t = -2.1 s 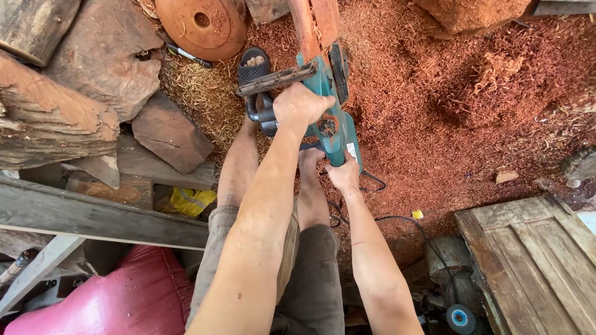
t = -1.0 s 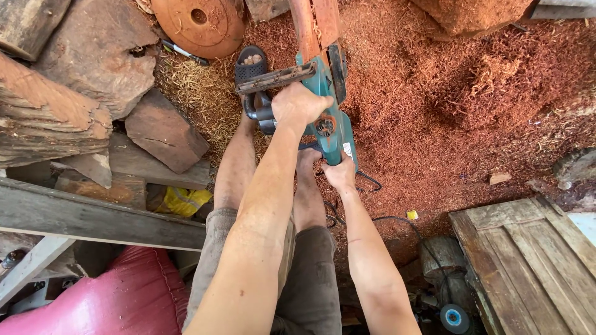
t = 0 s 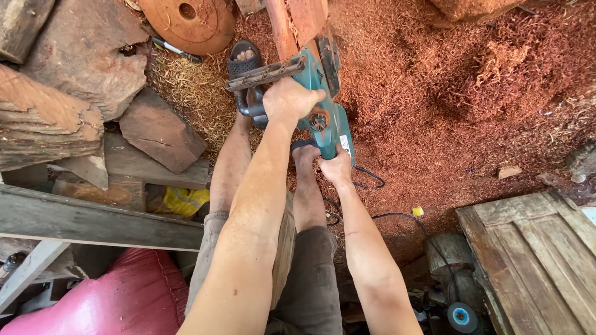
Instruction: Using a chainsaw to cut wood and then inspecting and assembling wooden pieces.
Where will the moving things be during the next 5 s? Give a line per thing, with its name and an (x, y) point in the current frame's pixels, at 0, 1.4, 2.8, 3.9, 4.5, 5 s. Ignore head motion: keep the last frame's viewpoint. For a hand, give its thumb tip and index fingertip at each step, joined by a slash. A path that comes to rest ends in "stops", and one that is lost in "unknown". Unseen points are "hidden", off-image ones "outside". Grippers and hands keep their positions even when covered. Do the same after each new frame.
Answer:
teal electric chainsaw: (313, 95) (313, 89) (427, 77) (435, 42) stops
large reddish wood slab with a dark streak: (310, 17) (310, 17) (310, 17) outside outside outside
left hand: (321, 97)/(297, 94) (321, 96)/(299, 94) (426, 122)/(412, 104) outside outside outside
right hand: (321, 158)/(327, 148) (320, 161)/(332, 146) (371, 145)/(379, 143) outside outside outside

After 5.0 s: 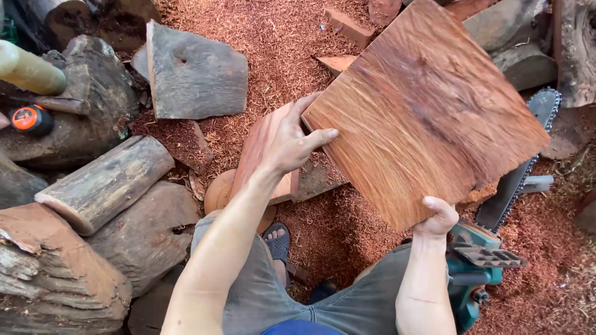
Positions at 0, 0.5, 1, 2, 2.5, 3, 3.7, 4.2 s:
large reddish wood slab with a dark streak: (424, 112) (451, 118) (417, 134) (313, 187) (324, 194) (339, 193) (388, 166) (401, 170)
left hand: (337, 134)/(318, 94) (341, 141)/(327, 83) (315, 122)/(323, 105) (253, 82)/(280, 92) (283, 104)/(294, 103) (256, 95)/(309, 90) (301, 83)/(307, 89) (303, 109)/(310, 108)
right hand: (426, 199)/(436, 163) (428, 203)/(443, 169) (418, 207)/(424, 172) (360, 230)/(363, 202) (361, 237)/(357, 206) (354, 244)/(342, 217) (379, 243)/(413, 197) (411, 248)/(430, 199)

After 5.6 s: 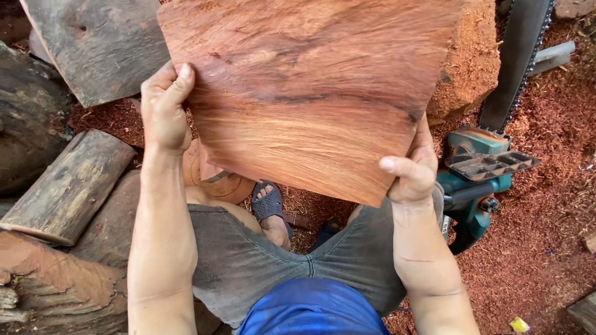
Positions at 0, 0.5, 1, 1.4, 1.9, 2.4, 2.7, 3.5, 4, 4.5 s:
large reddish wood slab with a dark streak: (307, 88) (297, 77) (332, 51) (344, 67) (371, 70) (349, 83) (346, 83) (370, 115) (362, 127) (345, 115)
left hand: (189, 67)/(202, 55) (276, 60)/(255, 41) (224, 106)/(203, 59) (248, 158)/(254, 65) (292, 165)/(280, 94) (284, 159)/(274, 86) (281, 161)/(270, 85) (286, 120)/(291, 93) (285, 108)/(284, 87) (266, 78)/(270, 67)
right hand: (384, 161)/(407, 95) (332, 174)/(348, 138) (397, 133)/(434, 106) (409, 104)/(383, 84) (432, 99)/(414, 80) (421, 95)/(404, 81) (421, 96)/(404, 80) (420, 124)/(414, 107) (428, 135)/(416, 106) (402, 103)/(409, 89)

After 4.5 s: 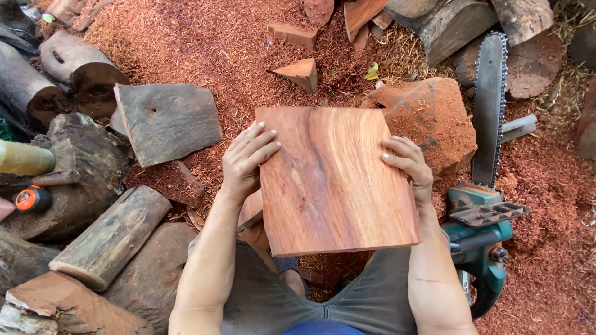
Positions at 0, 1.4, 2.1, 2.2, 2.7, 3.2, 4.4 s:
large reddish wood slab with a dark streak: (335, 179) (328, 167) (348, 134) (341, 138) (352, 138) (372, 128) (349, 119)
smaller reddish wood slab with a dark knot: (250, 209) (250, 209) (250, 209) (250, 209) (250, 209) (250, 209) (236, 162)
left hand: (274, 152)/(277, 144) (269, 149)/(268, 139) (298, 149)/(288, 143) (297, 147)/(293, 146) (305, 146)/(302, 142) (284, 135)/(270, 124) (225, 203)/(206, 200)
right hand: (381, 170)/(383, 159) (393, 163)/(399, 149) (400, 136)/(393, 132) (397, 133)/(388, 131) (409, 142)/(395, 139) (420, 139)/(411, 133) (309, 174)/(310, 163)

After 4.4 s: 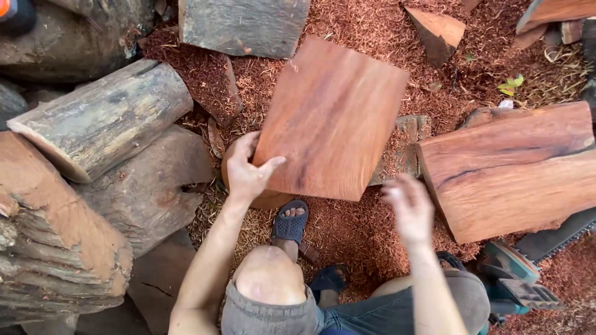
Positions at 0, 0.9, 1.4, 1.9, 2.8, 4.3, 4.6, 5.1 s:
smaller reddish wood slab with a dark knot: (331, 119) (339, 172) (362, 199) (357, 199) (331, 183) (327, 176) (351, 186) (333, 172)
round wooden disc with a center hole: (261, 186) (261, 186) (261, 186) (261, 186) (261, 186) (203, 177) (270, 165) (325, 184)
left hand: (284, 159)/(259, 134) (293, 169)/(289, 160) (289, 146)/(313, 136) (283, 180)/(308, 160) (272, 204)/(267, 158) (177, 175)/(161, 163) (221, 153)/(215, 143) (291, 170)/(280, 156)
right hand: (397, 191)/(403, 176) (372, 211)/(374, 203) (388, 216)/(398, 201) (383, 214)/(391, 191) (396, 204)/(397, 184) (366, 215)/(361, 207) (360, 224)/(355, 214) (373, 212)/(361, 203)

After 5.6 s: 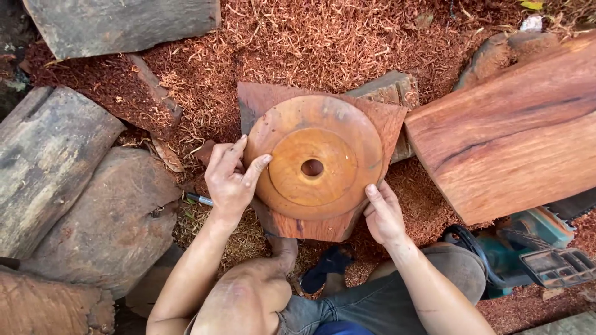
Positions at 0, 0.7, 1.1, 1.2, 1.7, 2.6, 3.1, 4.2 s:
smaller reddish wood slab with a dark knot: (319, 156) (319, 153) (315, 152) (304, 164) (304, 161) (302, 179) (318, 149) (300, 160)
round wooden disc with a center hole: (313, 160) (313, 160) (312, 159) (304, 171) (287, 181) (287, 203) (300, 164) (297, 160)
left hand: (267, 158)/(243, 136) (238, 157)/(260, 150) (238, 139)/(259, 137) (239, 139)/(256, 141) (228, 146)/(244, 134) (210, 167)/(224, 142) (244, 116)/(253, 123) (239, 144)/(242, 122)
right hand: (371, 187)/(364, 173) (380, 182)/(367, 165) (379, 195)/(369, 201) (361, 210)/(351, 217) (333, 220)/(327, 213) (337, 237)/(336, 213) (337, 214)/(335, 206) (371, 196)/(365, 191)

